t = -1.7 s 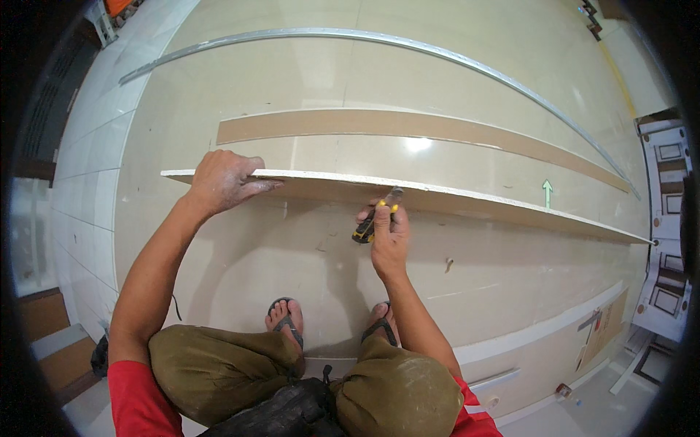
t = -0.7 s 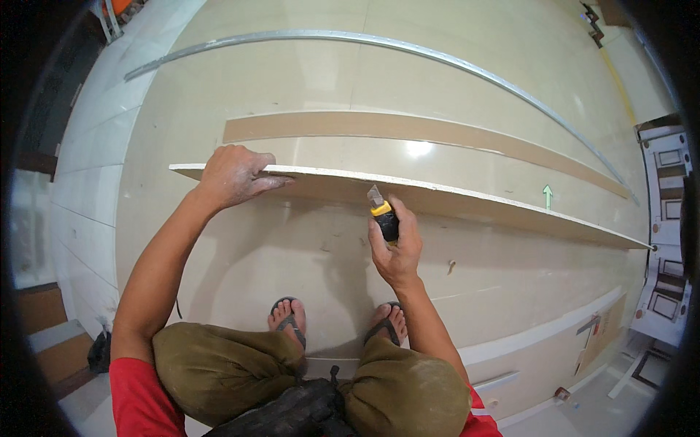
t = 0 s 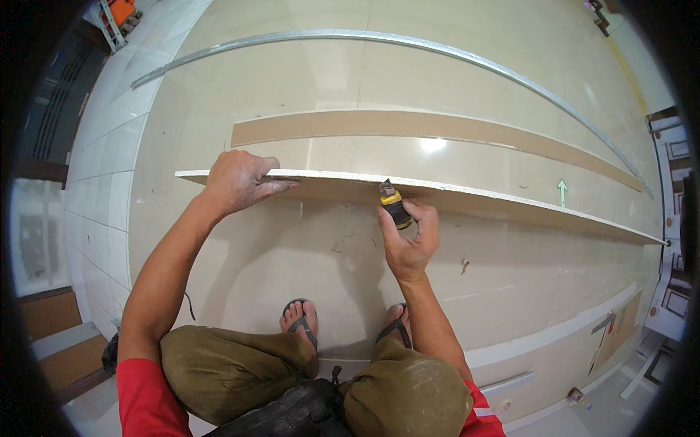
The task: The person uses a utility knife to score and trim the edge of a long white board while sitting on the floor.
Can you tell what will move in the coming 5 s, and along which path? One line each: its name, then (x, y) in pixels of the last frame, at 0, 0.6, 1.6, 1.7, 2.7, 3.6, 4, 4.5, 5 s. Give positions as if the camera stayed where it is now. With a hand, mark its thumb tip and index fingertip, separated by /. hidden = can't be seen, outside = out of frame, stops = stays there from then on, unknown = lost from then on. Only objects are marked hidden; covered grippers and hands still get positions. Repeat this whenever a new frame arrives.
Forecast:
yellow and black utility knife: (394, 205) (398, 205) (405, 207) (404, 207) (402, 204) (408, 206) (414, 205) (423, 212) (434, 222)
right hand: (382, 211)/(404, 204) (388, 211)/(408, 204) (394, 213)/(414, 206) (394, 214)/(414, 207) (396, 213)/(414, 204) (401, 215)/(420, 206) (406, 215)/(424, 206) (411, 220)/(431, 211) (421, 226)/(437, 219)

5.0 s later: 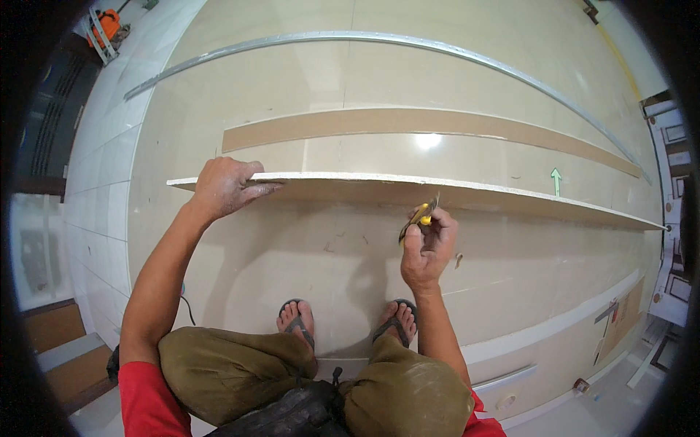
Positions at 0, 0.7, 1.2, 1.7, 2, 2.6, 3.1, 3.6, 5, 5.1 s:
yellow and black utility knife: (420, 217) (387, 201) (452, 204) (409, 224) (447, 222) (415, 209) (469, 255) (457, 215) (428, 195) (427, 195)
long white-edged drywall board: (418, 190) (384, 185) (407, 190) (437, 193) (429, 193) (466, 191) (471, 197) (481, 192) stops
left hand: (275, 189)/(254, 184) (280, 190)/(252, 185) (280, 190)/(251, 185) (278, 190)/(255, 184) (273, 189)/(254, 182) (272, 187)/(256, 181) (352, 191)/(345, 180) (385, 189)/(382, 175) (395, 183)/(376, 173) (394, 183)/(376, 173)
right hand: (407, 223)/(423, 214) (404, 197)/(396, 174) (417, 190)/(427, 189) (403, 224)/(409, 179) (434, 212)/(446, 183) (421, 200)/(421, 183) (461, 241)/(458, 245) (460, 214)/(453, 204) (432, 194)/(418, 191) (432, 195)/(416, 192)

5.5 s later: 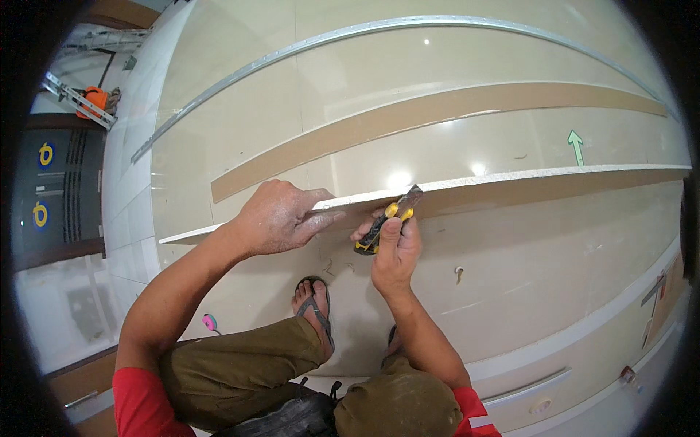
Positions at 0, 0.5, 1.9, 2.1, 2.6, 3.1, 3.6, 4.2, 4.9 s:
yellow and black utility knife: (388, 219) (397, 228) (393, 234) (430, 244) (509, 213) (556, 174) (599, 223) (607, 219) (545, 247)
long white-edged drywall board: (454, 196) (456, 195) (485, 194) (481, 192) (489, 199) (492, 192) (496, 194) (467, 198) (468, 201)
left hand: (331, 219)/(324, 209) (332, 218)/(322, 208) (335, 222)/(328, 211) (336, 219)/(329, 205) (426, 204)/(412, 186) (428, 198)/(411, 190) (372, 211)/(375, 193) (275, 233)/(269, 227) (293, 230)/(289, 221)
right hand: (390, 220)/(376, 217) (393, 224)/(383, 228) (400, 221)/(393, 201) (399, 235)/(412, 228) (512, 213)/(513, 184) (534, 186)/(541, 174) (596, 219)/(600, 200) (613, 215)/(619, 186) (549, 251)/(557, 216)

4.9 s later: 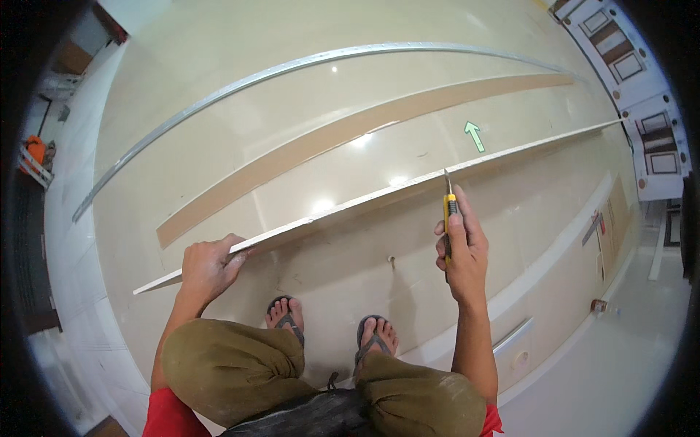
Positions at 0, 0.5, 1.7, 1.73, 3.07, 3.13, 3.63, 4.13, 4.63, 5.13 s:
yellow and black utility knife: (451, 215) (443, 209) (382, 220) (364, 233) (468, 186) (439, 203) (426, 211) (441, 189) (451, 194) (390, 207)
long white-edged drywall board: (383, 200) (384, 199) (367, 202) (373, 201) (402, 188) (400, 189) stops
right hand: (453, 216)/(455, 191) (437, 221)/(441, 194) (389, 237)/(395, 208) (373, 244)/(379, 211) (475, 197)/(474, 177) (456, 206)/(453, 182) (442, 216)/(433, 190) (439, 212)/(436, 192) (431, 213)/(433, 190) (389, 229)/(391, 201)

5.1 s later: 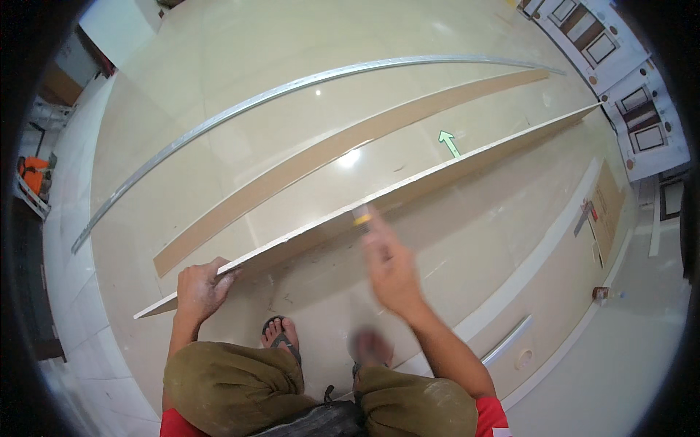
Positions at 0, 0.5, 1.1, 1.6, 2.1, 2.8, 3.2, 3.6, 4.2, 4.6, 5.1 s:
yellow and black utility knife: (363, 221) (423, 261) (484, 228) (442, 210) (468, 207) (425, 218) (415, 218) (400, 219) (369, 246) (353, 254) (400, 220)
long white-edged drywall board: (372, 204) (394, 194) (398, 207) (381, 211) (380, 217) (373, 219) (369, 216) stops
left hand: (234, 275)/(228, 268) (327, 225)/(318, 213) (294, 261)/(289, 249) (268, 272)/(262, 264) (270, 276)/(266, 266) (270, 275)/(267, 266) (270, 271)/(265, 263) stops
right hand: (364, 242)/(365, 215) (416, 278)/(416, 249) (486, 221)/(485, 203) (451, 216)/(447, 197) (460, 212)/(460, 194) (422, 235)/(417, 214) (411, 238)/(407, 214) (393, 245)/(390, 221) (378, 253)/(376, 225) (370, 257)/(368, 228) (383, 243)/(384, 218)

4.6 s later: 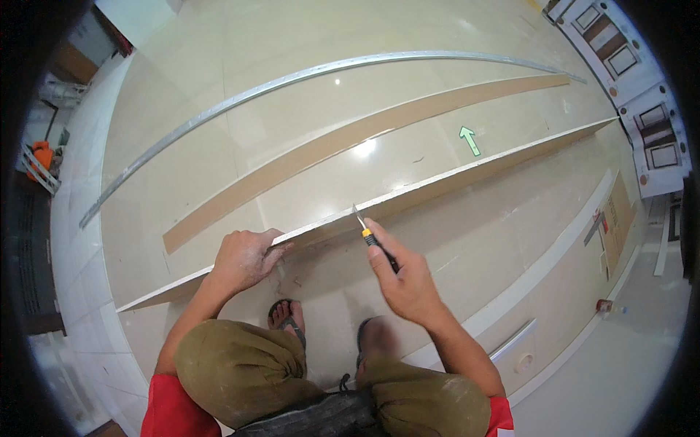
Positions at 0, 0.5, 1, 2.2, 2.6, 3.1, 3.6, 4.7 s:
yellow and black utility knife: (371, 239) (419, 209) (353, 242) (518, 173) (514, 167) (470, 180) (511, 167) (491, 174)
long white-edged drywall board: (383, 206) (382, 205) (382, 205) (423, 191) (422, 190) (411, 189) (421, 193) (411, 193)
right hand: (388, 244)/(387, 215) (402, 231)/(403, 207) (369, 249)/(371, 221) (520, 177)/(514, 170) (516, 174)/(512, 167) (486, 185)/(482, 177) (505, 180)/(499, 175) (481, 189)/(475, 178)

